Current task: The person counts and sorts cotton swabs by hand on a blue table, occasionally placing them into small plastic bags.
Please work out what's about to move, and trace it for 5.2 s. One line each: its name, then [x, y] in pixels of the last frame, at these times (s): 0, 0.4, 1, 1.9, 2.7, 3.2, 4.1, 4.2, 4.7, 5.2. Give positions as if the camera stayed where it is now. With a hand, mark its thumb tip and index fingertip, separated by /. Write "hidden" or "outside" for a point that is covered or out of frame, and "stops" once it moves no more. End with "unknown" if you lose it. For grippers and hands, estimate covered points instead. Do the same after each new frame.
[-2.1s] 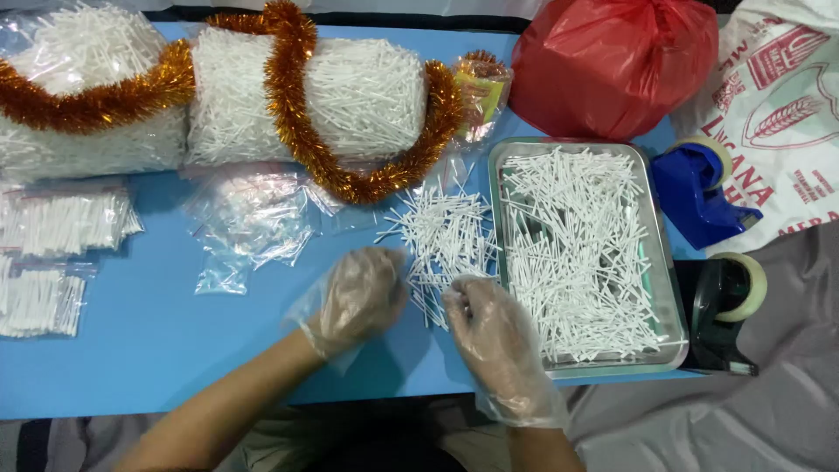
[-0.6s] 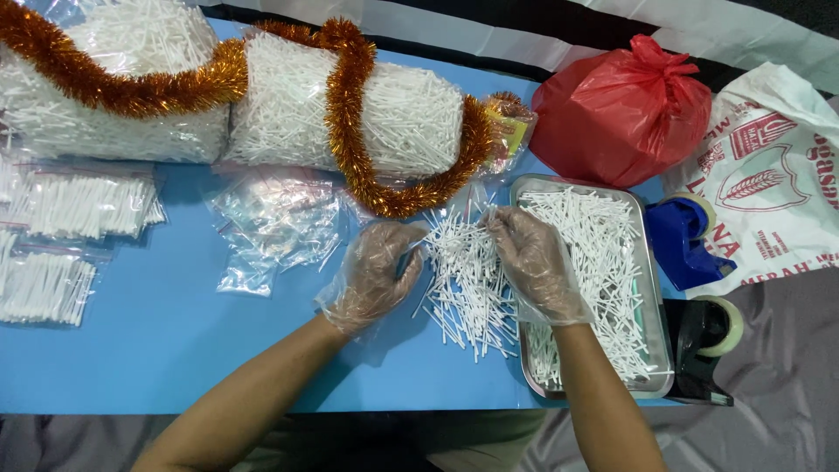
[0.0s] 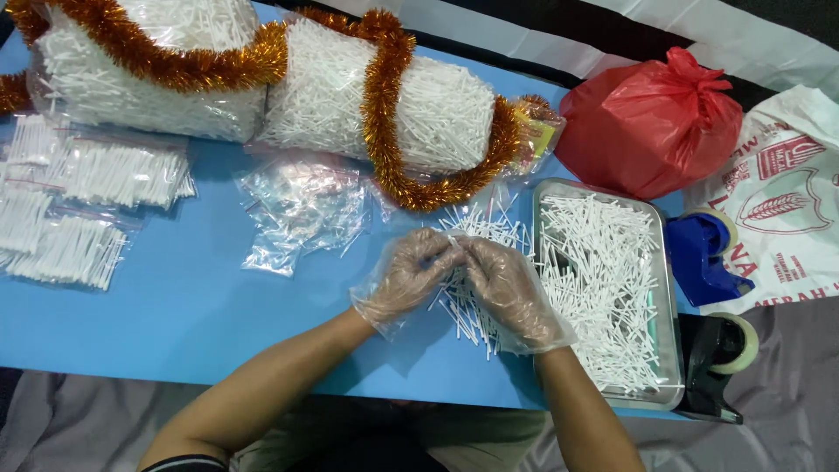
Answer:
small bunch of white cotton swabs: [452, 240] [456, 240] [463, 252] [463, 258] [462, 263] [466, 271] [452, 252] [454, 254] [423, 220] [424, 224]
left hand: [465, 252]/[466, 250] [457, 236]/[460, 239] [457, 263]/[459, 209] [469, 265]/[472, 275] [477, 266]/[480, 276] [468, 279]/[471, 288] [462, 249]/[470, 253] [464, 253]/[471, 254] [432, 222]/[443, 225] [435, 224]/[444, 230]
right hand: [451, 250]/[451, 259] [463, 262]/[458, 270] [471, 249]/[464, 226] [457, 284]/[445, 303] [475, 283]/[472, 284] [472, 267]/[474, 263] [447, 266]/[448, 283] [448, 267]/[447, 281] [466, 280]/[470, 274] [464, 256]/[469, 256]

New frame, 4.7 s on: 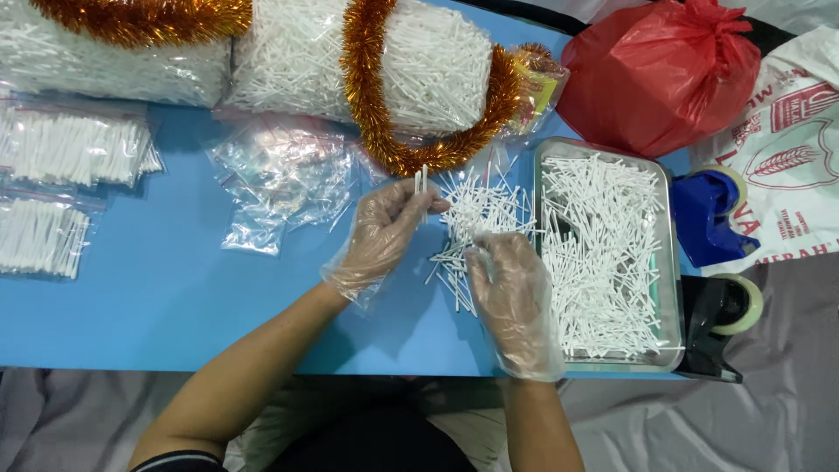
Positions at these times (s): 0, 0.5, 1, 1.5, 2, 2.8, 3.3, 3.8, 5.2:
small bunch of white cotton swabs: [421, 187] [422, 192] [453, 234] [451, 244] [457, 247] [465, 259] [419, 300] [361, 288] [361, 277]
left hand: [431, 190]/[443, 193] [434, 192]/[444, 198] [467, 235]/[471, 243] [479, 244]/[474, 254] [473, 248]/[475, 257] [484, 269]/[484, 276] [449, 298]/[442, 309] [360, 280]/[345, 294] [351, 311]/[343, 279]
right hand: [468, 251]/[473, 244] [465, 225]/[470, 224] [485, 217]/[497, 217] [467, 219]/[476, 222] [492, 218]/[489, 203] [478, 245]/[473, 239] [430, 285]/[429, 289] [371, 263]/[375, 279] [362, 313]/[373, 284]

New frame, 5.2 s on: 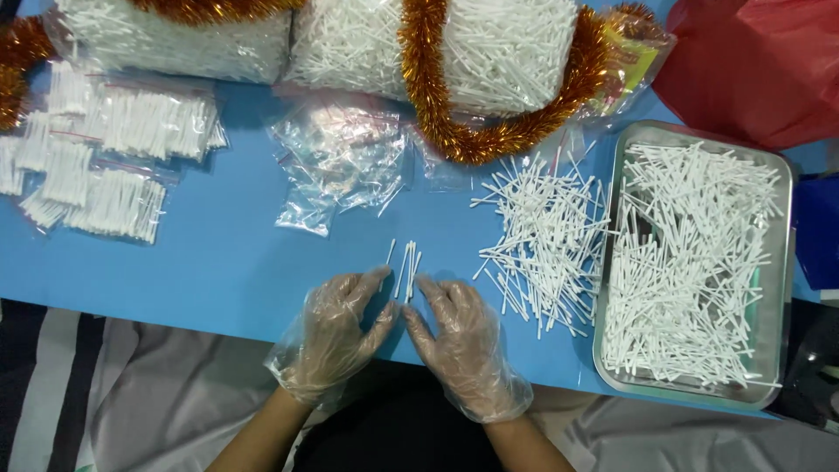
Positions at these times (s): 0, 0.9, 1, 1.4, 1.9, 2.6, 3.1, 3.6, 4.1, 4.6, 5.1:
small bunch of white cotton swabs: hidden hidden hidden hidden hidden hidden [510, 270] [512, 267] [511, 268] [524, 296] [533, 296]
left hand: [394, 301]/[388, 268] [399, 307]/[387, 283] [400, 310]/[388, 286] [437, 312]/[435, 291] [499, 253]/[483, 255] [487, 263]/[464, 280] [506, 273]/[484, 286] [505, 271]/[494, 285] [504, 274]/[492, 287] [527, 317]/[516, 324] [538, 314]/[535, 322]
right hand: [404, 305]/[417, 277] [411, 312]/[418, 284] [415, 313]/[421, 289] [461, 338]/[461, 327] [501, 313]/[504, 309] [531, 300]/[531, 296] [535, 283]/[552, 281] [552, 290]/[549, 297] [561, 284]/[563, 291] [533, 286]/[527, 311] [543, 286]/[530, 293]

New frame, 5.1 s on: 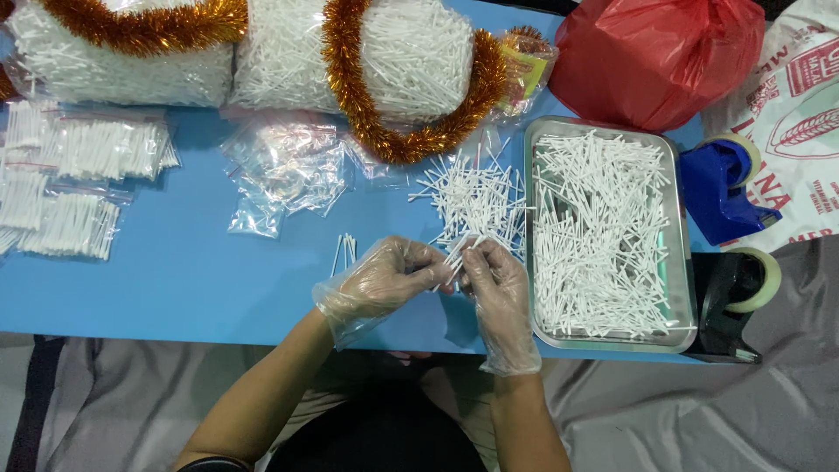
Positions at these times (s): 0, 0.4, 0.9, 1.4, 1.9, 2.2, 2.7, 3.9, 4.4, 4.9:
small bunch of white cotton swabs: [458, 258] [460, 257] [451, 243] [433, 238] [435, 242] [433, 240] [430, 243] [444, 252] [440, 254] [428, 245]
left hand: [460, 270]/[462, 280] [459, 263]/[458, 278] [452, 251]/[462, 250] [439, 247]/[449, 255] [447, 243]/[457, 250] [448, 242]/[452, 264] [442, 242]/[443, 267] [441, 260]/[449, 274] [437, 263]/[441, 282] [434, 251]/[447, 255]
right hand: [466, 250]/[457, 259] [481, 247]/[475, 241] [492, 248]/[488, 245] [477, 256]/[478, 251] [457, 263]/[459, 261] [440, 269]/[441, 262] [426, 282]/[427, 268] [445, 252]/[454, 253] [496, 228]/[488, 228] [434, 275]/[441, 279]

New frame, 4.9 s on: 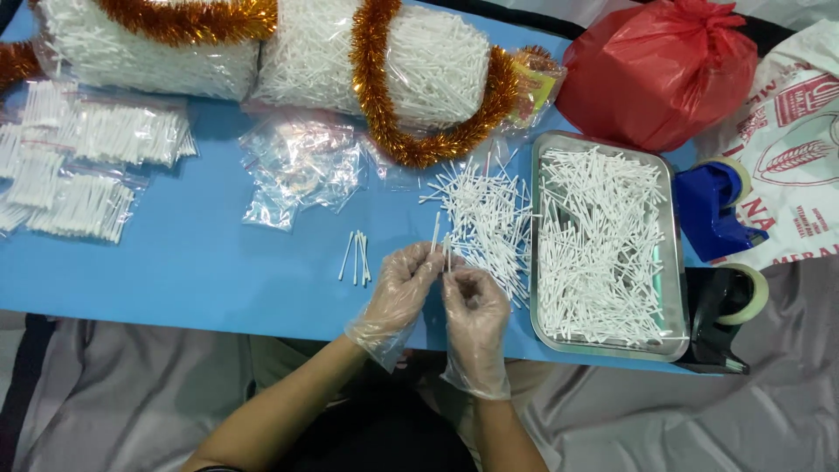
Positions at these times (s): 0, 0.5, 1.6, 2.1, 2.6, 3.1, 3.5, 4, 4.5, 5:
small bunch of white cotton swabs: [440, 246] [443, 263] [421, 287] [419, 254] [415, 233] [410, 225] [415, 235] [371, 245] [364, 243] [350, 239]
left hand: [447, 252]/[459, 256] [448, 268]/[459, 277] [425, 288]/[436, 301] [427, 255]/[433, 275] [420, 236]/[426, 256] [416, 228]/[421, 246] [410, 246]/[408, 272] [327, 258]/[316, 246] [325, 256]/[320, 246] [362, 277]/[329, 245]
right hand: [444, 276]/[450, 280] [443, 284]/[436, 310] [393, 311]/[419, 238] [400, 296]/[428, 232] [422, 236]/[422, 254] [415, 233]/[419, 254] [407, 243]/[412, 265] [369, 240]/[378, 258] [374, 242]/[382, 238] [361, 248]/[362, 237]

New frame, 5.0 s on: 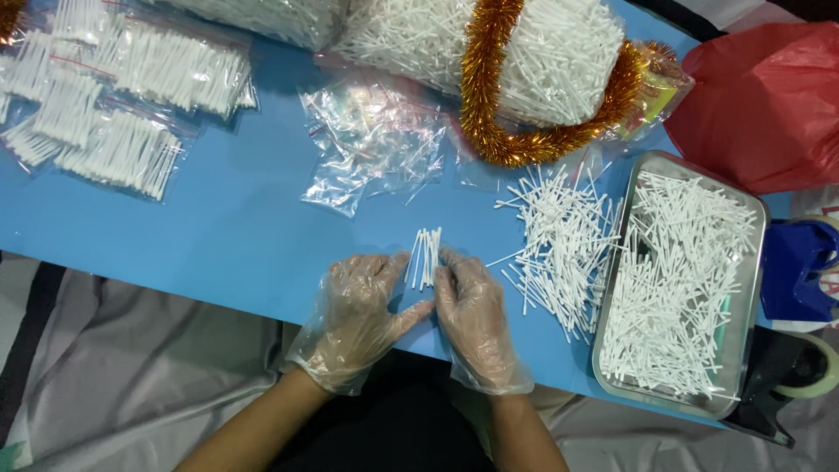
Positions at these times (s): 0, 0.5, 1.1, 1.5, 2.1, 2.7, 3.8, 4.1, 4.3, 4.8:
small bunch of white cotton swabs: [421, 258] [422, 258] [441, 277] stops
small bunch of white cotton swabs: [433, 258] [434, 261] [453, 279] stops
left hand: [437, 301]/[407, 260] [433, 294]/[414, 257] [444, 296]/[428, 254] [436, 295]/[402, 328] [487, 285]/[468, 263] [519, 185]/[524, 185] [533, 195]/[576, 173] [532, 189]/[556, 184] [542, 208]/[523, 224] [552, 204]/[553, 215]
right hand: [439, 267]/[439, 251] [438, 272]/[440, 256] [459, 290]/[462, 269] [489, 329]/[486, 308] [521, 309]/[522, 297] [553, 214]/[563, 204] [567, 219]/[560, 226] [569, 218]/[561, 228] [588, 209]/[582, 216] [561, 201]/[559, 208]

